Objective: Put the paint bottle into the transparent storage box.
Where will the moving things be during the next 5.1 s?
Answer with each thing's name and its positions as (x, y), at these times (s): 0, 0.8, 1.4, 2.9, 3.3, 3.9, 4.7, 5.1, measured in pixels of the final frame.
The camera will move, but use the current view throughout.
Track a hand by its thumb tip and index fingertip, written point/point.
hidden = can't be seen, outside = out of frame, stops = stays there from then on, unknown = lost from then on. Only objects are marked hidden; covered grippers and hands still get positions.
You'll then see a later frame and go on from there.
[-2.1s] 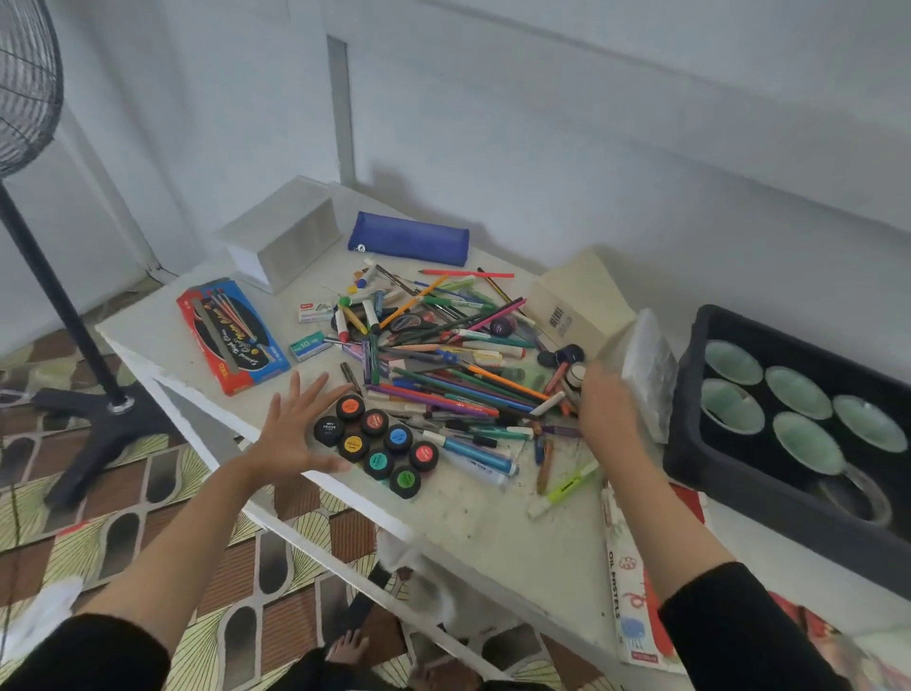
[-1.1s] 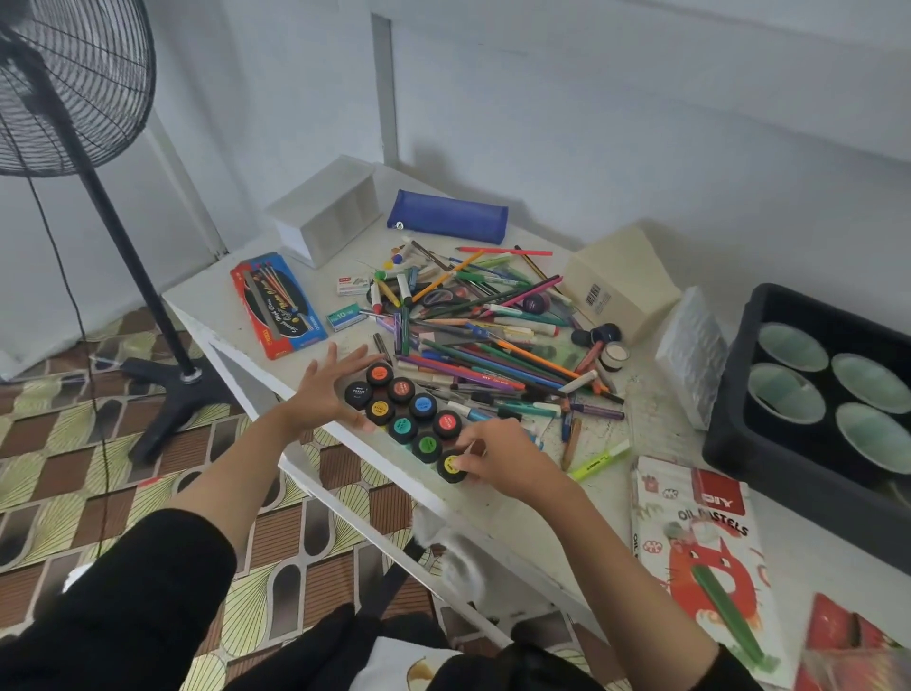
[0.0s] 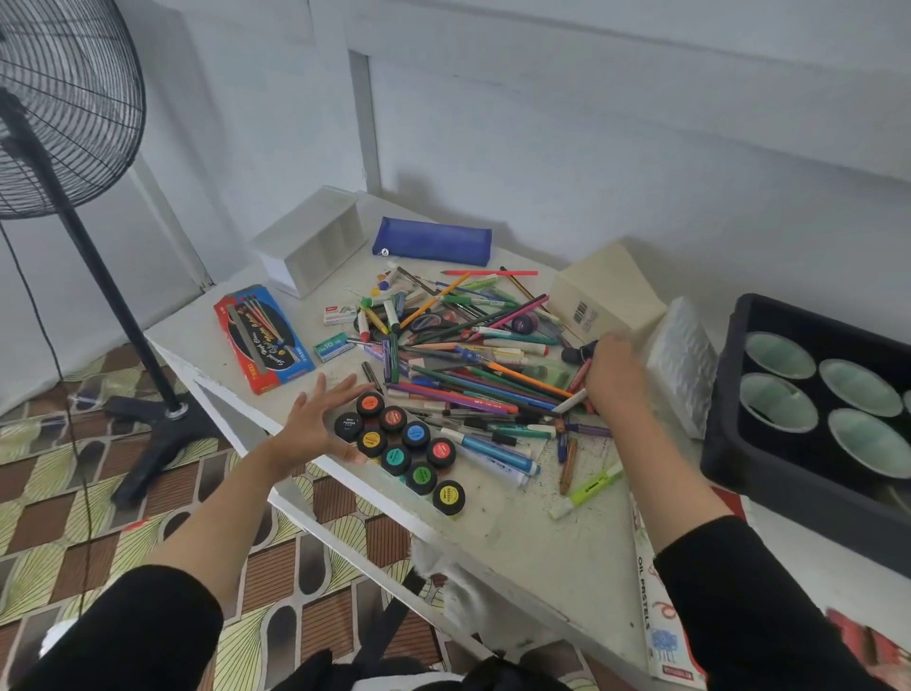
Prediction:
white paint bottle: hidden (475, 445) (468, 469) stops
dark blue paint bottle: (596, 351) (596, 351) (596, 351) (499, 401) (484, 515) (478, 520) stops
purple paint bottle: (522, 325) (522, 325) (522, 325) (522, 325) (522, 325) (522, 325) (525, 321) (534, 310)
right hand: (604, 363)/(605, 350) (474, 464)/(461, 431) (477, 483)/(448, 447) (487, 419)/(486, 401) (460, 521)/(487, 494) (460, 493)/(496, 508) (525, 318)/(537, 319) (522, 317)/(533, 311)

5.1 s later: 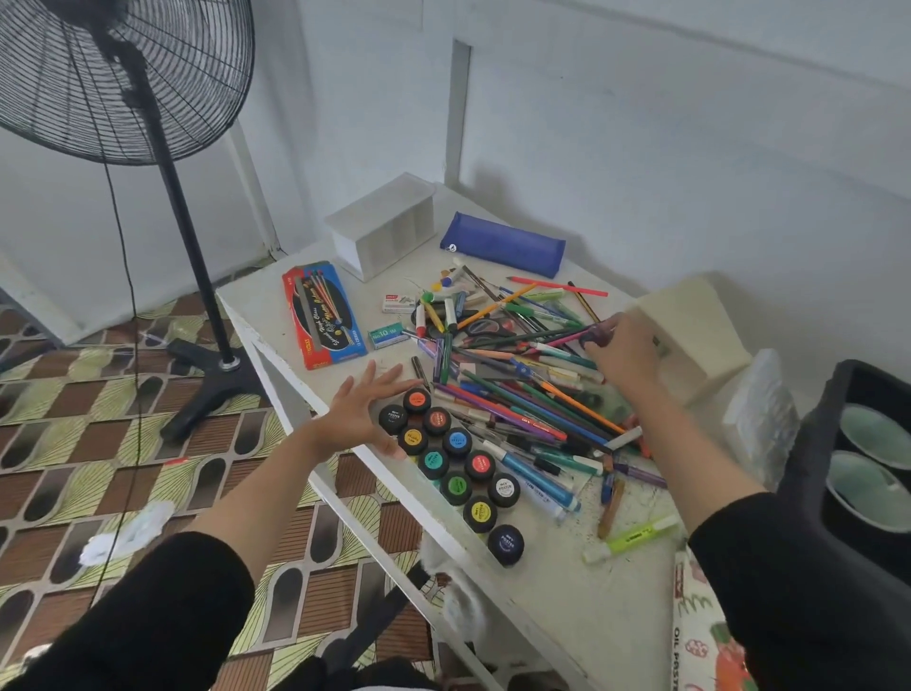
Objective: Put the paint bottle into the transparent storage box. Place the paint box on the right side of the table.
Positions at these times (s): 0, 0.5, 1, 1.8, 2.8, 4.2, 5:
purple paint bottle: (601, 335) (556, 402) (546, 479) (535, 514) (526, 521) (532, 513) (532, 513)
left hand: (402, 453)/(422, 380) (406, 453)/(421, 381) (408, 457)/(424, 381) (409, 455)/(426, 382) (404, 459)/(424, 382) (713, 668)/outside outside
right hand: (586, 340)/(599, 335) (558, 414)/(554, 389) (535, 494)/(525, 460) (517, 534)/(528, 495) (520, 500)/(531, 472) outside outside

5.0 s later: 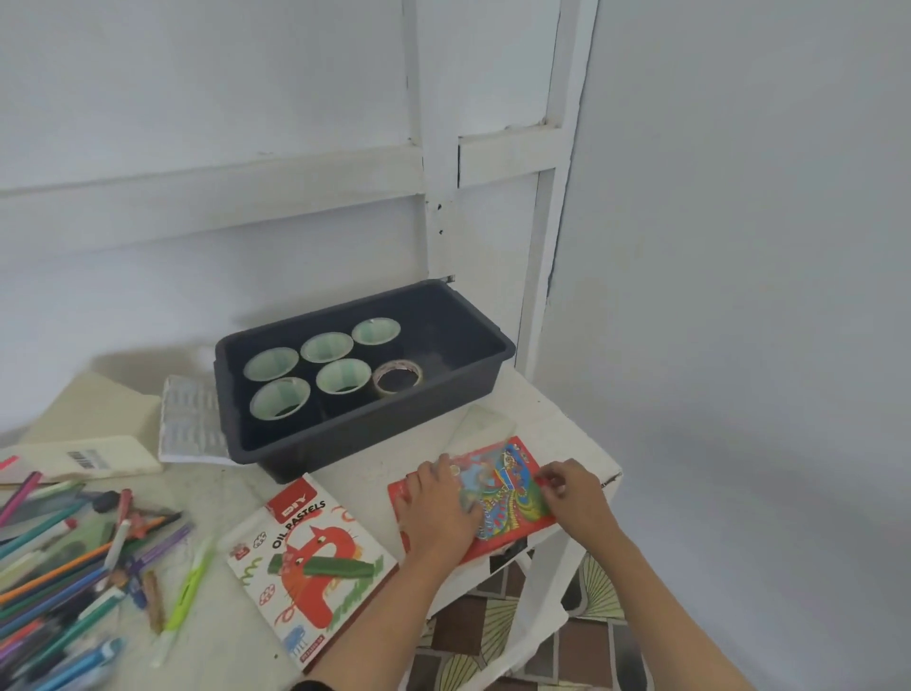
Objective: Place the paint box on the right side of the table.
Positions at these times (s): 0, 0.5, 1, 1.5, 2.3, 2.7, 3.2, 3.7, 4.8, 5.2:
transparent paint box lid: (481, 467) (532, 446) (530, 412) (386, 424) outside outside outside outside outside outside
left hand: (482, 490)/(446, 450) (528, 484)/(507, 423) (464, 396)/(443, 387) (251, 422)/(268, 414) outside outside outside outside outside outside
right hand: (542, 480)/(538, 475) (591, 425)/(606, 424) (600, 411)/(614, 398) (481, 415)/(484, 408) outside outside outside outside outside outside

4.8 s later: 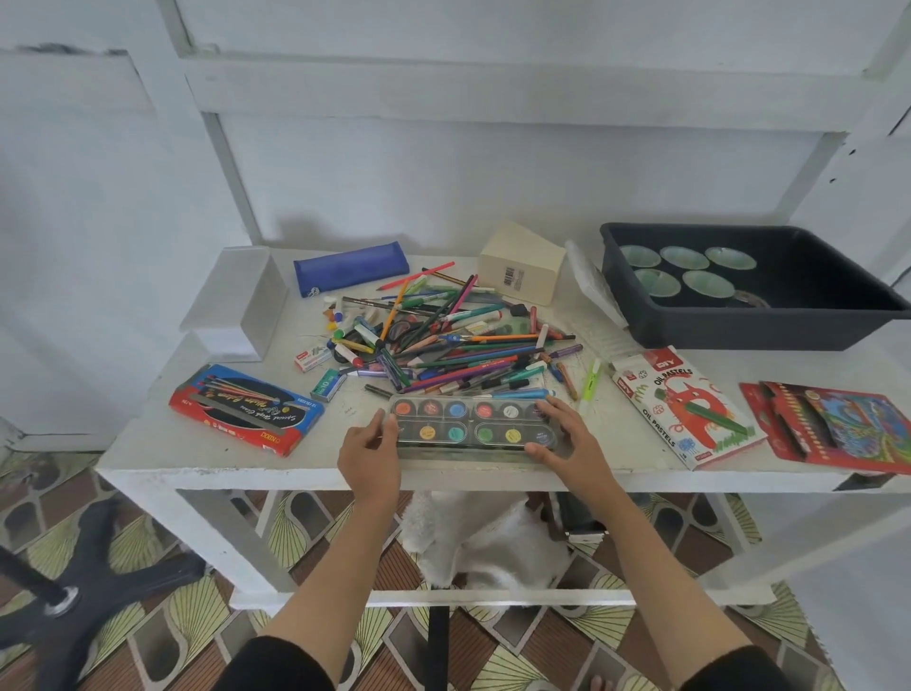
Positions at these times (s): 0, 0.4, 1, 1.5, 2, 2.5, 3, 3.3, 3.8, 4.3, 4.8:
yellow paint bottle: (512, 436) (512, 436) (482, 463) (465, 452) (640, 431) (885, 456) (907, 447) outside outside (910, 437) outside
white paint bottle: (511, 412) (511, 412) (491, 435) (578, 436) (675, 438) outside outside outside hidden hidden hidden
dark blue paint bottle: hidden hidden hidden (482, 484) (643, 465) (905, 491) outside outside hidden hidden hidden
purple paint bottle: (537, 413) (537, 413) hidden hidden (671, 474) hidden hidden hidden hidden hidden hidden
transparent paint box: (470, 433) (470, 433) (430, 427) (450, 402) (660, 390) (904, 419) outside outside outside (892, 396) (900, 396)
transparent paint box lid: (470, 425) (470, 425) (430, 423) (450, 399) (663, 387) (907, 416) outside outside outside (892, 394) (899, 394)
left hand: (386, 414)/(375, 409) (385, 413)/(376, 408) (370, 400)/(354, 395) (441, 389)/(421, 368) (661, 376)/(640, 338) (900, 411)/(855, 372) outside outside/(880, 381) (910, 389)/(846, 338) (876, 389)/(827, 341) (886, 381)/(836, 336)
right hand: (524, 445)/(533, 404) (518, 448)/(534, 407) (454, 479)/(485, 414) (483, 419)/(498, 403) (690, 392)/(693, 374) outside outside outside outside (890, 409)/outside (889, 410)/outside

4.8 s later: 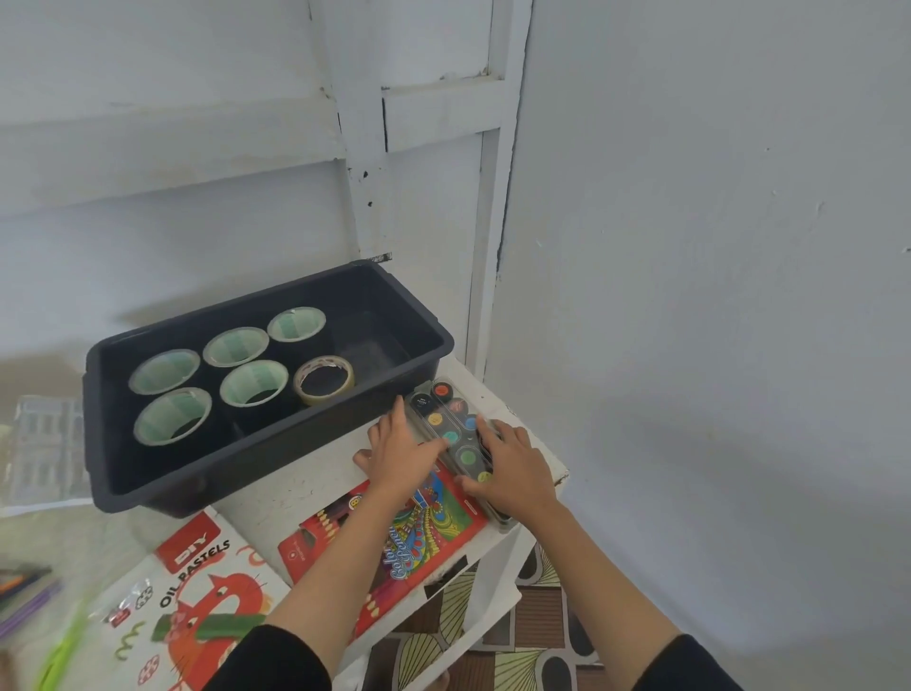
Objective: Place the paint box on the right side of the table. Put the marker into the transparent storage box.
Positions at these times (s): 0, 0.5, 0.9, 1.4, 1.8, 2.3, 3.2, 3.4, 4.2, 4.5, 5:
clear ribbed marker tray: (112, 541) (112, 541) (112, 541) (112, 541) (52, 550) (88, 539) (25, 656) outside outside outside outside
left hand: (445, 436)/(399, 395) (320, 497)/(333, 479) (47, 646)/(63, 619) outside outside outside outside outside outside outside outside
right hand: (452, 471)/(476, 413) (376, 487)/(380, 453) (171, 610)/(159, 593) (73, 623)/(94, 549) (56, 593)/(53, 578) (130, 534)/(125, 543) (93, 594)/(87, 575) (21, 673)/(8, 663) outside outside outside

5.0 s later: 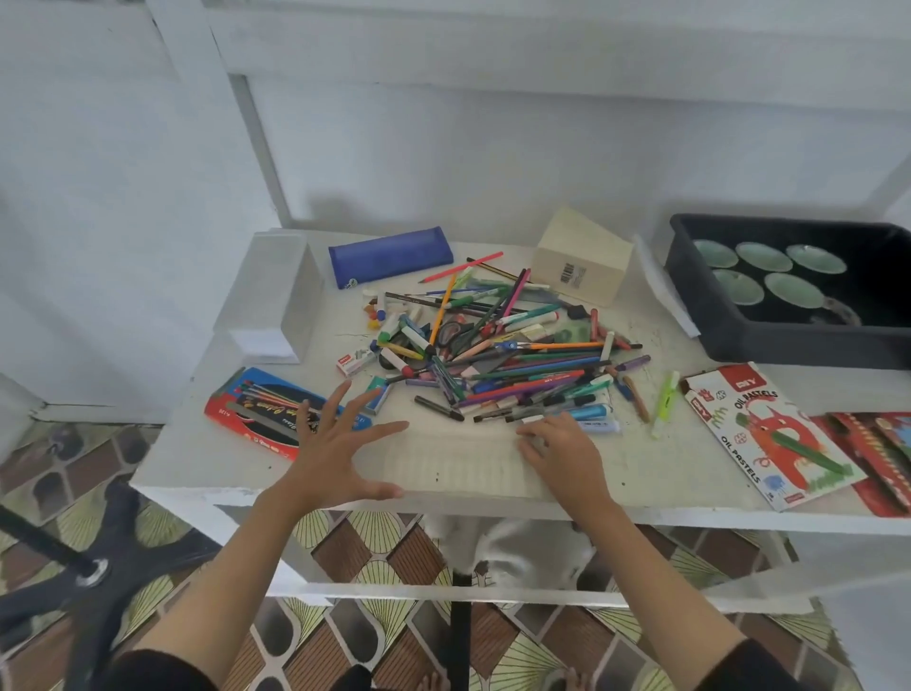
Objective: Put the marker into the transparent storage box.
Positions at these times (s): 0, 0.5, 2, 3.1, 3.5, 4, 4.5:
white marker with red cap: (397, 362) (397, 362) (372, 461) (370, 451) stops
white marker with black cap: (417, 339) (417, 339) (417, 339) (417, 339) (412, 336) (386, 410) (385, 448)
left hand: (406, 490)/(408, 422) (395, 485)/(398, 422) (381, 476)/(378, 415) (379, 472)/(376, 413) stops
right hand: (521, 441)/(520, 433) (444, 373)/(453, 385) (382, 472)/(376, 463) (426, 345)/(420, 346) (420, 348)/(417, 333) (386, 400)/(384, 397) (392, 455)/(390, 454)

